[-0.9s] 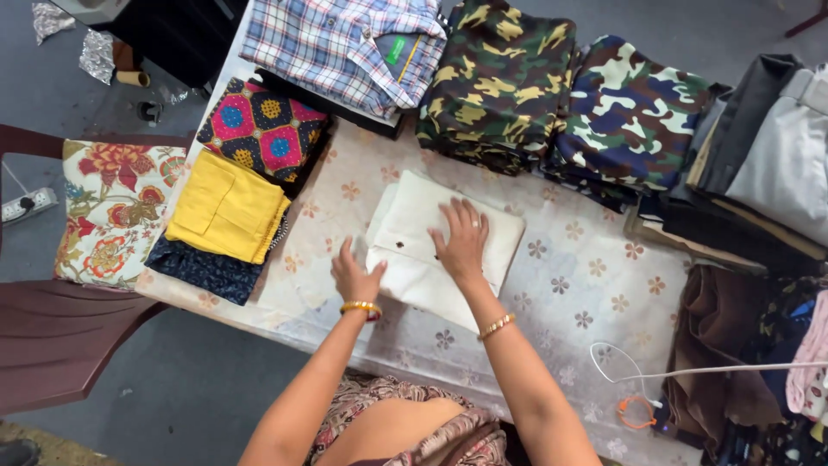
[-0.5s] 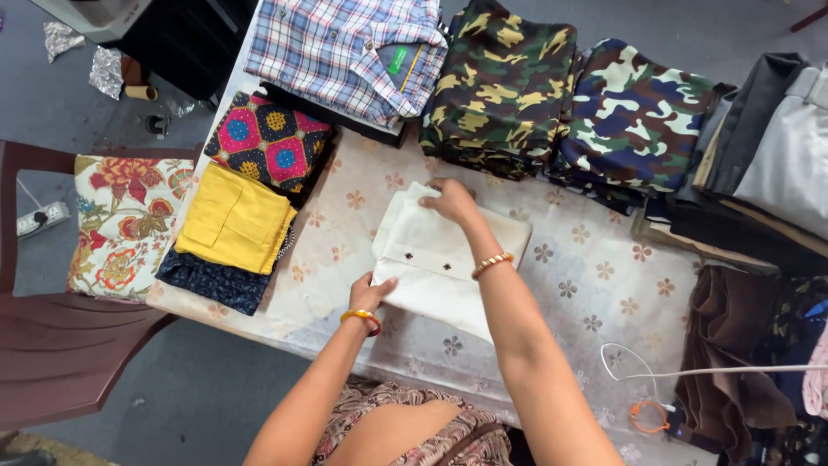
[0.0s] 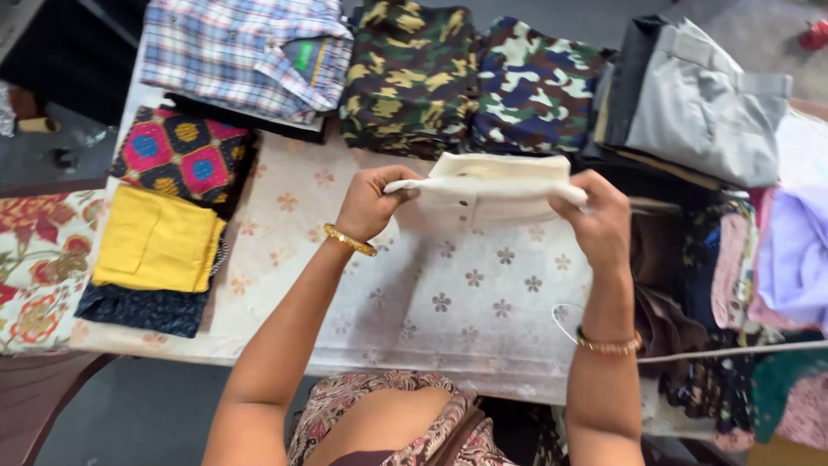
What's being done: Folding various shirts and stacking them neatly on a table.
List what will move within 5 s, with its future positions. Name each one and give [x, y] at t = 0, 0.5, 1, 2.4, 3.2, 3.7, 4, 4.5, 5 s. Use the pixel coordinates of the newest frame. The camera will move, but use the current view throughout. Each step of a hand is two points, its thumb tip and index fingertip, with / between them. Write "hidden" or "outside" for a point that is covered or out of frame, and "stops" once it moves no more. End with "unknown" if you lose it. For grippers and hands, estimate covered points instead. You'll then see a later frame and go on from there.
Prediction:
folded white shirt with dark buttons: [489, 190] [462, 258] [457, 267] [457, 259] [457, 259] [464, 260] [464, 262] [466, 261] [463, 274]
left hand: [412, 198]/[417, 192] [394, 303]/[412, 293] [403, 272]/[395, 257] [461, 233]/[465, 202] [408, 303]/[413, 276] [412, 283]/[404, 269] [407, 284]/[400, 278] [412, 284]/[398, 274] [415, 299]/[413, 283]
right hand: [545, 203]/[556, 196] [514, 317]/[506, 303] [497, 293]/[500, 294] [471, 232]/[489, 206] [495, 310]/[505, 292] [507, 304]/[519, 301] [508, 308]/[514, 305] [498, 307]/[504, 302] [504, 315]/[495, 303]

